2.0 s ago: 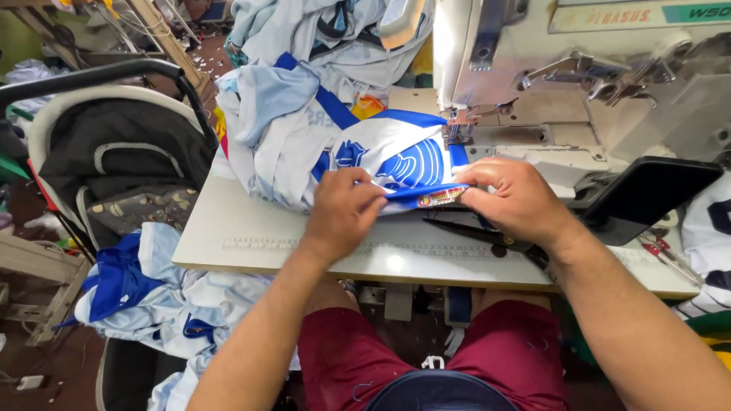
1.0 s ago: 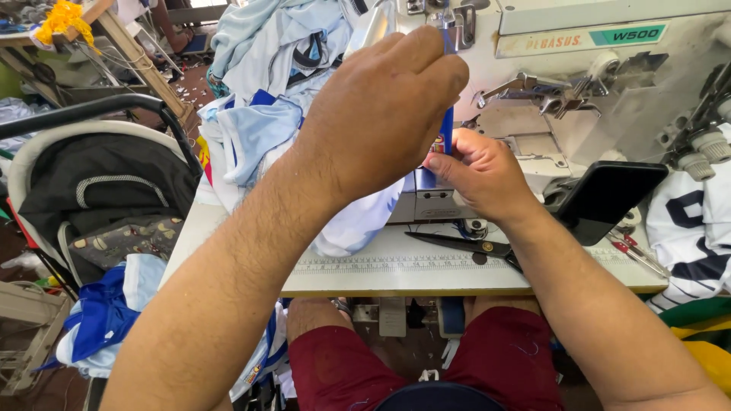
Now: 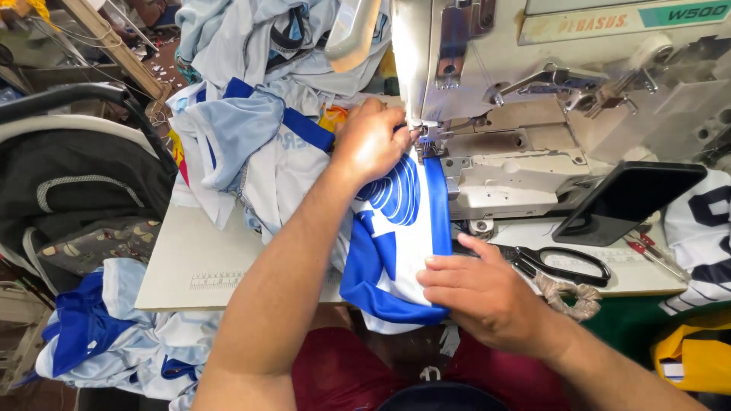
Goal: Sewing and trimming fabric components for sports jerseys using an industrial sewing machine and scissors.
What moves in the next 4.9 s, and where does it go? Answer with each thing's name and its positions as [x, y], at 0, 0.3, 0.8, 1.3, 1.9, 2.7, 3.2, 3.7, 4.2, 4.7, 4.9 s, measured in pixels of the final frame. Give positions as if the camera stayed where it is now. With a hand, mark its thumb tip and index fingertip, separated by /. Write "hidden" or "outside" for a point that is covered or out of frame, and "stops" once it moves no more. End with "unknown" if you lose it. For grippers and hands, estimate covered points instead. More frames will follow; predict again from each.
white and light-blue jersey with royal-blue trim: [331, 200] [332, 189] [338, 180] [322, 167] [310, 208] [315, 212] [320, 194] [346, 204] [341, 186] [322, 187] [309, 198]
left hand: [414, 130]/[401, 127] [402, 120]/[398, 118] [410, 111]/[407, 108] [368, 183]/[362, 168] [456, 118]/[448, 134] [422, 137]/[442, 102] [426, 296]/[412, 301] [402, 180]/[407, 165] [396, 131]/[401, 120] [363, 259]/[359, 257] [299, 218]/[311, 215]
right hand: [441, 304]/[426, 297] [440, 288]/[424, 282] [437, 265]/[423, 253] [443, 218]/[428, 209] [419, 191]/[413, 174] [425, 181]/[427, 183] [458, 272]/[438, 277] [448, 316]/[431, 310] [439, 253]/[425, 240] [440, 213]/[428, 211] [426, 212]/[415, 205]

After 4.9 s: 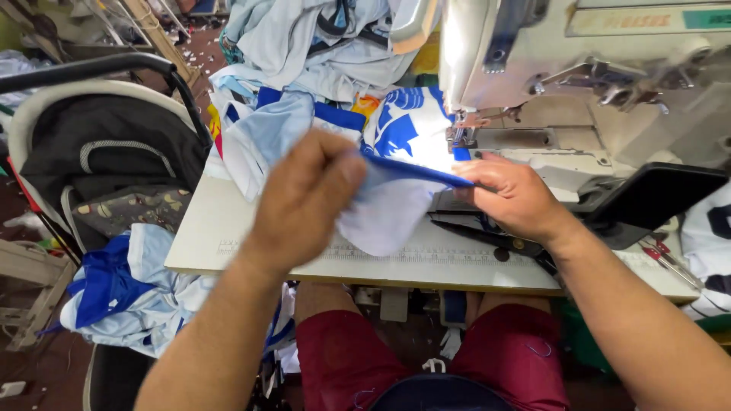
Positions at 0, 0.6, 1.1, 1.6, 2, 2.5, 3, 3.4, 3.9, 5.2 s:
white and light-blue jersey with royal-blue trim: [354, 160] [367, 172] [363, 177] [371, 188] [384, 181] [374, 171] [348, 175] [375, 178] [375, 185] [385, 178]
left hand: [356, 163]/[363, 167] [448, 79]/[492, 54] [463, 73]/[492, 57] [434, 122]/[428, 129] [443, 114]/[446, 93] [431, 78]/[427, 79] [462, 130]/[457, 135] [492, 47]/[495, 70] [488, 66]/[515, 69] [442, 103]/[446, 79]
right hand: [456, 190]/[446, 182] [453, 169]/[449, 160] [456, 157]/[456, 152] [453, 266]/[441, 257] [462, 249]/[447, 243] [471, 205]/[456, 194] [455, 183]/[450, 180] [462, 167]/[456, 167] [472, 154]/[467, 148] [463, 253]/[449, 244]

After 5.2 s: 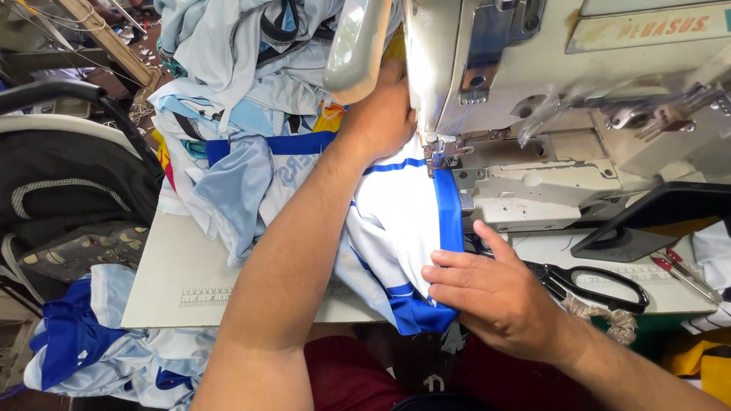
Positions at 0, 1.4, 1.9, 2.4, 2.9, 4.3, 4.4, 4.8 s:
white and light-blue jersey with royal-blue trim: [354, 211] [314, 245] [302, 243] [351, 227] [356, 201] [325, 219] [341, 223] [349, 219]
left hand: [415, 110]/[417, 81] [449, 150]/[484, 148] [472, 237]/[496, 231] [422, 122]/[422, 111] [408, 82]/[405, 69] [461, 278]/[452, 291] [465, 394]/[449, 387] [419, 127]/[419, 116]
right hand: [449, 304]/[432, 295] [444, 206]/[441, 205] [470, 221]/[456, 203] [461, 339]/[441, 336] [452, 268]/[438, 268] [492, 232]/[451, 204] [442, 315]/[426, 302] [458, 334]/[439, 331]

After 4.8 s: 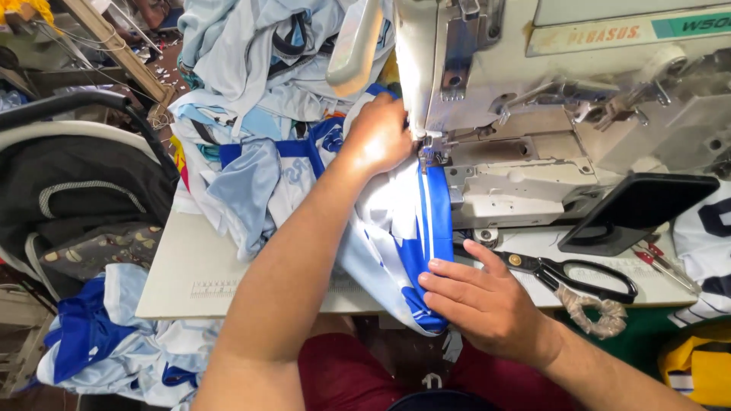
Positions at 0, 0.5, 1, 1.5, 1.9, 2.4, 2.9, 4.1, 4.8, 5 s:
white and light-blue jersey with royal-blue trim: [348, 205] [352, 193] [348, 187] [327, 180] [313, 235] [324, 229] [318, 234] [356, 207] [339, 200] [341, 193]
left hand: [412, 126]/[413, 117] [415, 129]/[416, 105] [412, 122]/[415, 95] [372, 236]/[362, 229] [421, 200]/[441, 168] [432, 138]/[443, 129] [443, 165]/[446, 155] [425, 135]/[415, 115] [407, 110]/[407, 106] [408, 308]/[398, 261]
right hand: [444, 301]/[428, 301] [443, 246]/[427, 239] [447, 230]/[429, 223] [443, 208]/[426, 206] [426, 175]/[426, 177] [426, 180]/[422, 177] [432, 187]/[425, 182] [429, 278]/[417, 272] [440, 257]/[420, 245] [453, 242]/[430, 239]

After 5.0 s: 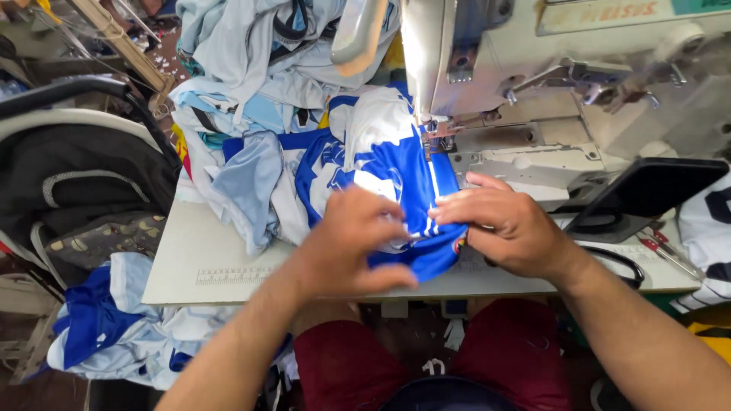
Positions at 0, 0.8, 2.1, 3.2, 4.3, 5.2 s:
white and light-blue jersey with royal-blue trim: [348, 177] [347, 210] [351, 206] [354, 169] [333, 219] [353, 210]
left hand: [417, 291]/[406, 246] [416, 91]/[432, 99] [407, 136]/[390, 150] [318, 143]/[325, 126] [456, 95]/[476, 99] [419, 128]/[422, 124]
right hand: [461, 227]/[438, 223] [435, 173]/[424, 165] [448, 294]/[434, 285] [450, 213]/[437, 204] [443, 177]/[442, 166] [446, 304]/[434, 297]

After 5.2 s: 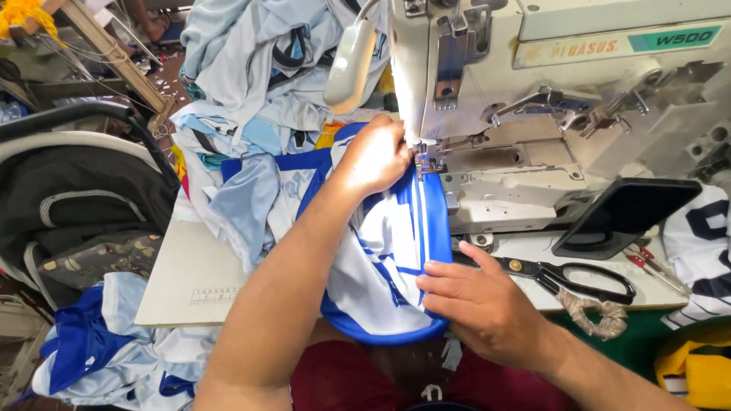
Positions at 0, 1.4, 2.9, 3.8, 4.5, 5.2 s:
white and light-blue jersey with royal-blue trim: [348, 223] [327, 224] [354, 216] [315, 203] [322, 231] [316, 253]
left hand: [411, 145]/[413, 141] [424, 124]/[412, 119] [408, 132]/[405, 118] [250, 193]/[247, 179] [427, 83]/[410, 93] [441, 169]/[429, 188]
right hand: [438, 312]/[427, 305] [423, 187]/[420, 182] [439, 288]/[424, 280] [433, 207]/[418, 207] [424, 197]/[428, 196] [426, 199]/[424, 195]

